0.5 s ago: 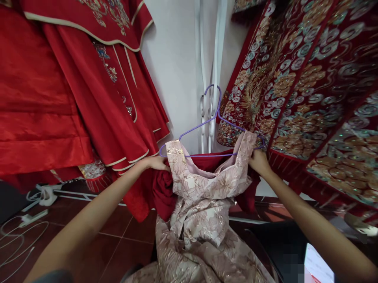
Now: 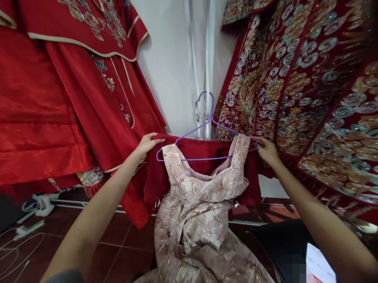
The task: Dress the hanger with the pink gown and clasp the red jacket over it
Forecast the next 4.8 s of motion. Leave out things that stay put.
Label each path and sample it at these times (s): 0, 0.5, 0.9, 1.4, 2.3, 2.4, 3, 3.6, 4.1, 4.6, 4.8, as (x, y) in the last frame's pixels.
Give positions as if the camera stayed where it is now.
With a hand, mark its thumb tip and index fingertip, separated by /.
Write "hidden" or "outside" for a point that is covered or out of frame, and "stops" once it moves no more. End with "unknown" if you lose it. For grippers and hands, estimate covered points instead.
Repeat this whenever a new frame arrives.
red velvet jacket with clasps: (202, 156) (206, 156) (206, 160) (219, 163) (212, 162) (212, 163) (206, 167) (204, 172) stops
left hand: (166, 140)/(163, 138) (164, 158)/(159, 152) (172, 150)/(167, 152) (172, 152)/(165, 157) (215, 150)/(206, 157) (211, 158)/(205, 158) (207, 168)/(205, 166) (209, 168)/(210, 167) (212, 167)/(213, 169) (209, 170)/(210, 167) (196, 172)/(206, 176)
right hand: (253, 143)/(250, 140) (282, 143)/(271, 138) (255, 153)/(263, 155) (204, 161)/(206, 165) (214, 170)/(214, 162) (216, 166)/(222, 155) (215, 167)/(210, 162) (216, 166)/(209, 158) (216, 167)/(216, 159) (208, 188)/(226, 167) (216, 198)/(222, 191)

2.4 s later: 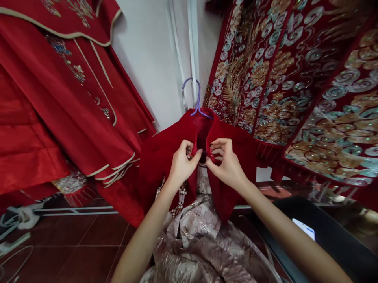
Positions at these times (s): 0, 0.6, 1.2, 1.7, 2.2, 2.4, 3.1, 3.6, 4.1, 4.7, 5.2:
red velvet jacket with clasps: (201, 157) (197, 160) (197, 163) stops
left hand: (202, 151)/(195, 151) (198, 162)/(196, 160) (200, 162)/(201, 160) (204, 160)/(204, 162) (201, 163)/(201, 161) (187, 167)/(198, 169) (187, 185)/(184, 185) (181, 183)/(175, 173) (183, 183)/(178, 172) (184, 178)/(182, 170) (183, 178)/(181, 171)
right hand: (207, 159)/(212, 147) (205, 160)/(200, 155) (207, 158)/(199, 151) (206, 160)/(206, 152) (200, 181)/(217, 159) (209, 191)/(215, 183) (187, 202)/(193, 193) (189, 175)/(193, 173) (188, 178)/(190, 176) (189, 176)/(189, 173) (187, 174)/(188, 172)

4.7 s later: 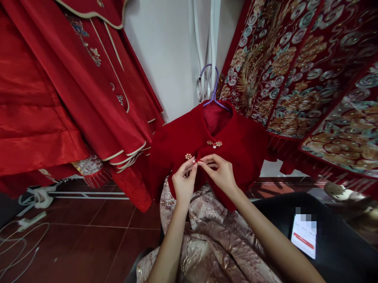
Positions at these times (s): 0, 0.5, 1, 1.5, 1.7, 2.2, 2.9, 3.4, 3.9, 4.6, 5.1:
left hand: (196, 165)/(194, 158) (194, 165)/(193, 159) (192, 163)/(193, 159) (205, 190)/(201, 179) (205, 193)/(198, 176) (190, 186)/(179, 174) (194, 185)/(191, 180) (194, 185)/(193, 181) (191, 187)/(191, 181) (194, 188)/(194, 184) (195, 187)/(194, 187)
right hand: (201, 163)/(201, 162) (199, 162)/(200, 160) (198, 160)/(197, 158) (214, 185)/(210, 179) (209, 187)/(209, 182) (211, 190)/(212, 188) (201, 185)/(202, 184) (198, 182)/(198, 181) (203, 181)/(201, 180) (204, 187)/(201, 182) (202, 188)/(202, 186)

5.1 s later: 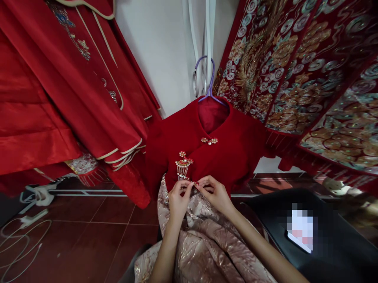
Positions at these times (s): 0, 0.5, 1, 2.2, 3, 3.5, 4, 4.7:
pink brocade gown: (201, 217) (201, 217) (201, 217) (201, 217) (201, 217) (201, 217) (201, 217) (206, 194)
red velvet jacket with clasps: (206, 153) (206, 153) (207, 152) (211, 151) (209, 126) (208, 129) (173, 185) (165, 188)
left hand: (191, 185)/(191, 185) (185, 160)/(186, 158) (189, 159)/(189, 157) (213, 145)/(216, 146) (172, 124)/(188, 102) (155, 121)/(155, 121) (179, 166)/(179, 164) (173, 126)/(174, 126)
right hand: (198, 186)/(199, 184) (204, 195)/(205, 193) (208, 196)/(209, 195) (223, 187)/(217, 185) (248, 136)/(258, 110) unknown

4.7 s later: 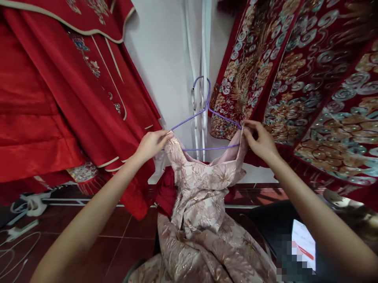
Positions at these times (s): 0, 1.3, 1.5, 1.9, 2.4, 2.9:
left hand: (173, 137)/(174, 136) (182, 141)/(186, 144) (179, 138)/(180, 141) (179, 138)/(179, 141) (180, 139)/(180, 141) (162, 151)/(166, 153)
right hand: (246, 131)/(245, 124) (248, 163)/(246, 163) (263, 155)/(261, 155) (272, 149)/(269, 149) (268, 140)/(265, 140) (240, 129)/(239, 134)

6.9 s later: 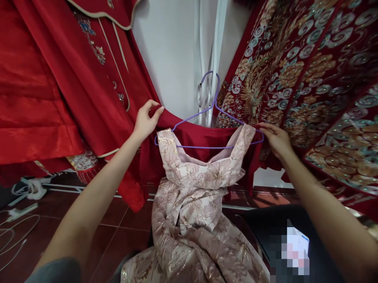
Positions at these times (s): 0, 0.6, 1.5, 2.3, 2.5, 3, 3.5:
red velvet jacket with clasps: (201, 141) (208, 143) (216, 144) (217, 154) (217, 155) (207, 155) (206, 157)
left hand: (163, 108)/(159, 109) (163, 141)/(161, 139) (167, 139)/(162, 140) (170, 146)/(165, 145) (160, 148)/(157, 145) (198, 155)/(202, 151) (202, 152)/(202, 149)
right hand: (260, 129)/(257, 126) (271, 145)/(274, 131) (221, 156)/(225, 159) (203, 160)/(214, 164) (226, 155)/(233, 136) (220, 160)/(215, 151) (217, 154)/(211, 149)

